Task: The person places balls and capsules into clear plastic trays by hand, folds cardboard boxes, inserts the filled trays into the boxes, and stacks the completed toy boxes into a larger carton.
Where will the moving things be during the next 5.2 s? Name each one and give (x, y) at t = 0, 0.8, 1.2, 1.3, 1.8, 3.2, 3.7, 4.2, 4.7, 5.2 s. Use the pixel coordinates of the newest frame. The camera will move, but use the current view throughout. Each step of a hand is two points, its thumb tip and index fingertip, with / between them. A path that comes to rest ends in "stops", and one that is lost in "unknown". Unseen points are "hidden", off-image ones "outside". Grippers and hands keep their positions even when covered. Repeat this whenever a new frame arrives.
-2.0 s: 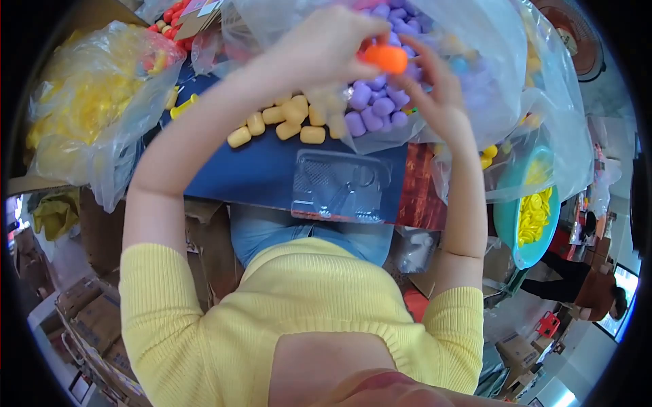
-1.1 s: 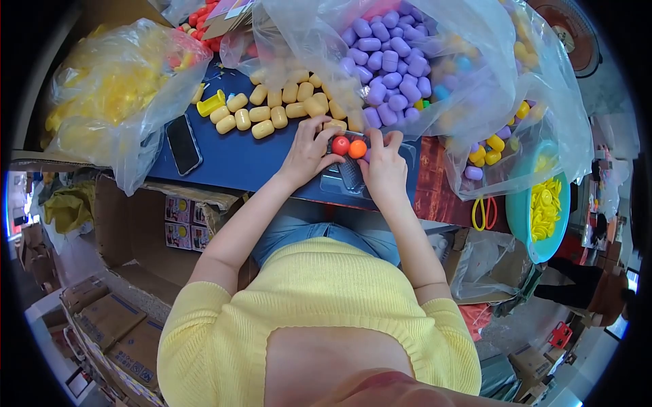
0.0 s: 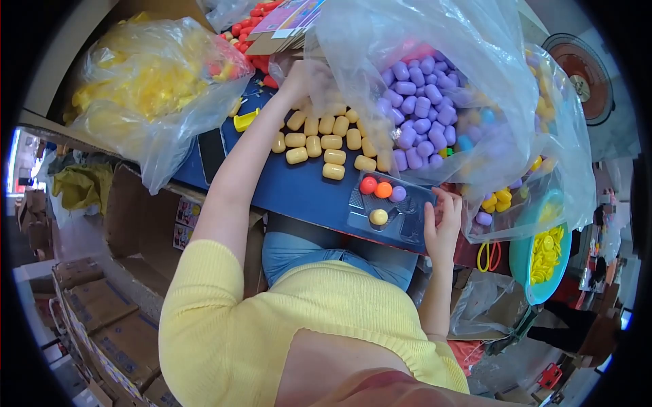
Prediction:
pink capsule: hidden hidden hidden hidden hidden hidden (347, 184) (352, 196) (368, 204) (365, 204)
yellow capsule: hidden hidden hidden hidden hidden (528, 201) (445, 231) (417, 219) (390, 209) (390, 209)
purple capsule: hidden hidden hidden hidden hidden (530, 191) (437, 221) (383, 200) (509, 193) hidden
left hand: (323, 76)/(330, 67) (353, 53)/(361, 54) (360, 78)/(369, 73) (361, 81)/(370, 77) (351, 84)/(357, 80) (510, 172)/(513, 165) (358, 192)/(355, 174) (360, 202)/(354, 187) (371, 208)/(367, 193) (366, 210)/(364, 197)
right hand: (429, 206)/(434, 191) (435, 220)/(439, 207) (432, 220)/(437, 208) (433, 223)/(438, 210) (504, 225)/(508, 218) (526, 194)/(534, 189) (436, 234)/(443, 211) (385, 210)/(389, 191) (500, 197)/(513, 191) (512, 148)/(515, 143)

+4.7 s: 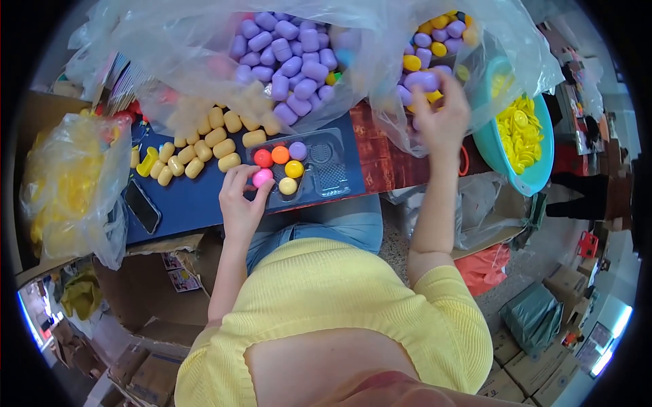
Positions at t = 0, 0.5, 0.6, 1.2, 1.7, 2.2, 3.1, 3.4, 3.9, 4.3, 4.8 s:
blue capsule: hidden hidden hidden (290, 157) (279, 168) stops
yellow plastic cup: (148, 162) (148, 162) (148, 162) (148, 162) (148, 162) (148, 162) (147, 159) (152, 142) (307, 203) (317, 149) (313, 148)
left hand: (270, 181)/(258, 169) (268, 185)/(260, 173) (267, 186)/(259, 173) (266, 182)/(258, 171) (258, 189)/(246, 178) (258, 198)/(247, 185) (144, 168)/(140, 164) (149, 157)/(156, 152) (257, 187)/(262, 166) (100, 84)/(96, 80) (110, 100)/(104, 93)
right hand: (413, 92)/(426, 77) (414, 32)/(417, 25) (412, 32)/(414, 28) (300, 162)/(289, 137) (285, 177)/(273, 159) (289, 176)/(278, 166) (331, 168)/(322, 161) (290, 179)/(278, 164) (320, 219)/(309, 183) (320, 161)/(314, 133) (329, 160)/(324, 126)

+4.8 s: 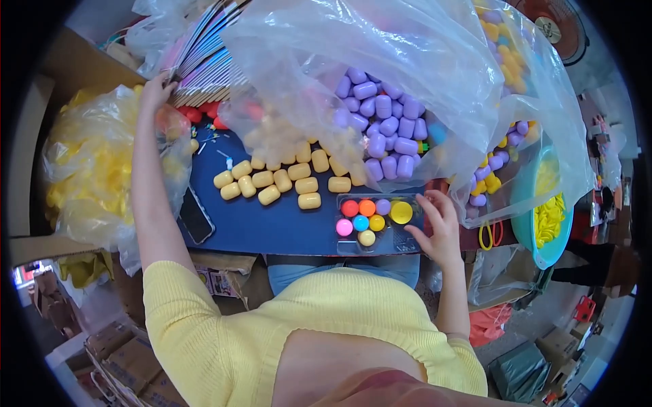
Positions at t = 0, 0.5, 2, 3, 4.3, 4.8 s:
clear plastic tray: (379, 223) (377, 238) (352, 258) (352, 258) (377, 244) (406, 239)
orange capsule: (367, 208) (367, 208) (367, 208) (367, 208) (370, 222) hidden
purple capsule: (383, 207) (383, 207) (383, 207) (383, 207) (386, 220) (386, 217)
beige capsule: (366, 238) (366, 238) (366, 238) (366, 238) (370, 251) hidden
yellow capsule: (376, 223) (376, 223) (376, 223) (376, 223) (378, 237) hidden
blue capsule: (360, 223) (360, 223) (360, 223) (360, 223) (360, 237) hidden
yellow plastic cup: (400, 213) (400, 240) (374, 251) (374, 251) (402, 238) (405, 227)
printed cardboard toy box: (183, 49) (159, 102) (278, 269) (255, 267) (304, 262) (353, 258)
left hand: (176, 87)/(170, 77) (167, 146)/(168, 131) (234, 246)/(235, 229) (207, 257)/(205, 249) (348, 263)/(329, 224) (400, 265)/(389, 230)
right hand: (410, 225)/(417, 197) (397, 253)/(402, 236) (281, 242)/(280, 227) (285, 290)/(277, 264) (390, 259)/(385, 215) (410, 231)/(418, 203)

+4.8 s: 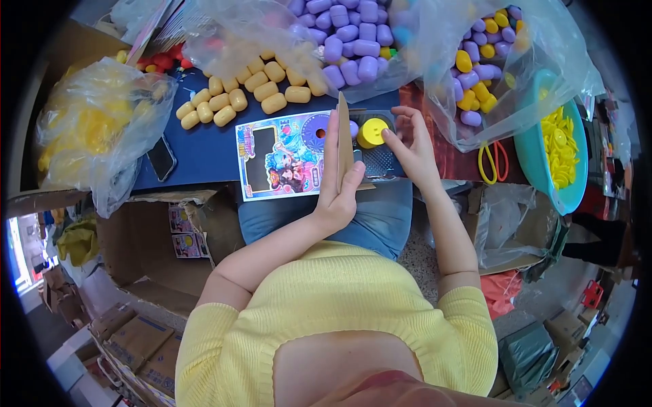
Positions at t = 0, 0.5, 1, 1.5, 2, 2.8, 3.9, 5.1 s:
printed cardboard toy box: (293, 155) (318, 154) (326, 149) (325, 152) (316, 153) (316, 153) (323, 136) (327, 167)
yellow plastic dial: hidden hidden hidden hidden hidden (484, 135) (345, 99) (327, 155)
left hand: (361, 168)/(337, 116) (332, 199)/(340, 145) (318, 191)/(333, 143) (318, 191)/(332, 143) (318, 189)/(329, 144) (316, 187)/(329, 144) (305, 162)/(313, 113) (324, 154)/(329, 126)
right hand: (380, 138)/(389, 109) (406, 134)/(379, 116) (548, 144)/(549, 138) (540, 161)/(539, 159) (537, 156)/(535, 158) (500, 145)/(489, 148) (340, 93)/(334, 92) (336, 154)/(334, 145)

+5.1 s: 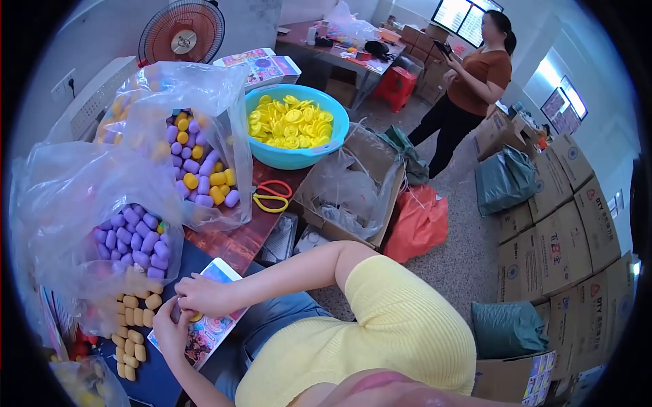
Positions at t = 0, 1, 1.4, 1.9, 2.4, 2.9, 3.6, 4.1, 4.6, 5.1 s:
printed cardboard toy box: (202, 321) (186, 324) (192, 335) (189, 332) (197, 331) (180, 375) outside outside outside outside
yellow plastic dial: (195, 315) hidden hidden hidden hidden (172, 362) outside hidden hidden hidden
left hand: (190, 316)/(177, 301) (155, 348)/(137, 326) (191, 354)/(163, 320) (195, 361)/(164, 326) (209, 361)/(173, 330) (150, 400)/(145, 375) outside/(144, 401) outside/(138, 404) outside outside
right hand: (198, 310)/(190, 307) (184, 291)/(167, 288) (196, 307)/(172, 302) (213, 331)/(185, 330) (219, 330)/(198, 340) (223, 360)/(220, 379) (202, 350)/(186, 346) (199, 329)/(191, 327) (201, 332)/(196, 331) (198, 329)/(191, 331)

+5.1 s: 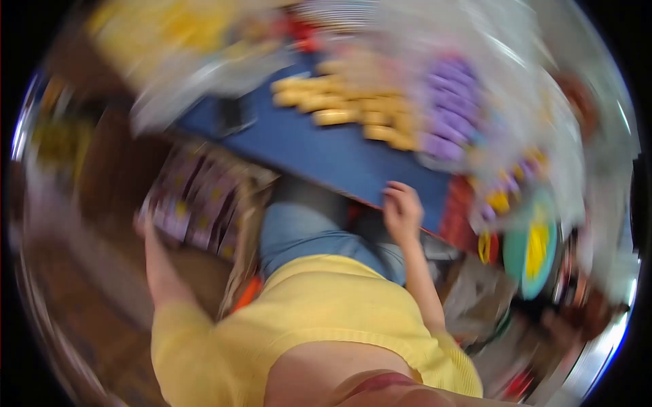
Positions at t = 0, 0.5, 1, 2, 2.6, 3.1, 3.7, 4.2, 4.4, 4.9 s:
printed cardboard toy box: (168, 212) (186, 211) (256, 199) hidden hidden hidden hidden hidden hidden hidden
yellow plastic dial: hidden (198, 203) (269, 194) hidden hidden hidden hidden hidden hidden hidden
clear plastic tray: hidden hidden hidden hidden (430, 278) (433, 277) (432, 280) (478, 238) (432, 191) (412, 179)
left hand: (150, 198)/(138, 202) (169, 219)/(168, 225) (241, 191)/(243, 193) (230, 196)/(232, 201) (418, 252)/(412, 257) (413, 276)/(414, 274) (407, 280)/(410, 280) (437, 237)/(447, 209) (381, 196)/(387, 172) (310, 50)/(314, 45)
right hand: (389, 200)/(386, 192) (386, 193)/(384, 189) (387, 193)/(384, 187) (410, 245)/(412, 243) (420, 279)/(420, 282) (417, 281)/(418, 282) (432, 293)/(432, 291) (451, 261)/(453, 259) (411, 219)/(400, 214) (385, 125)/(380, 117)

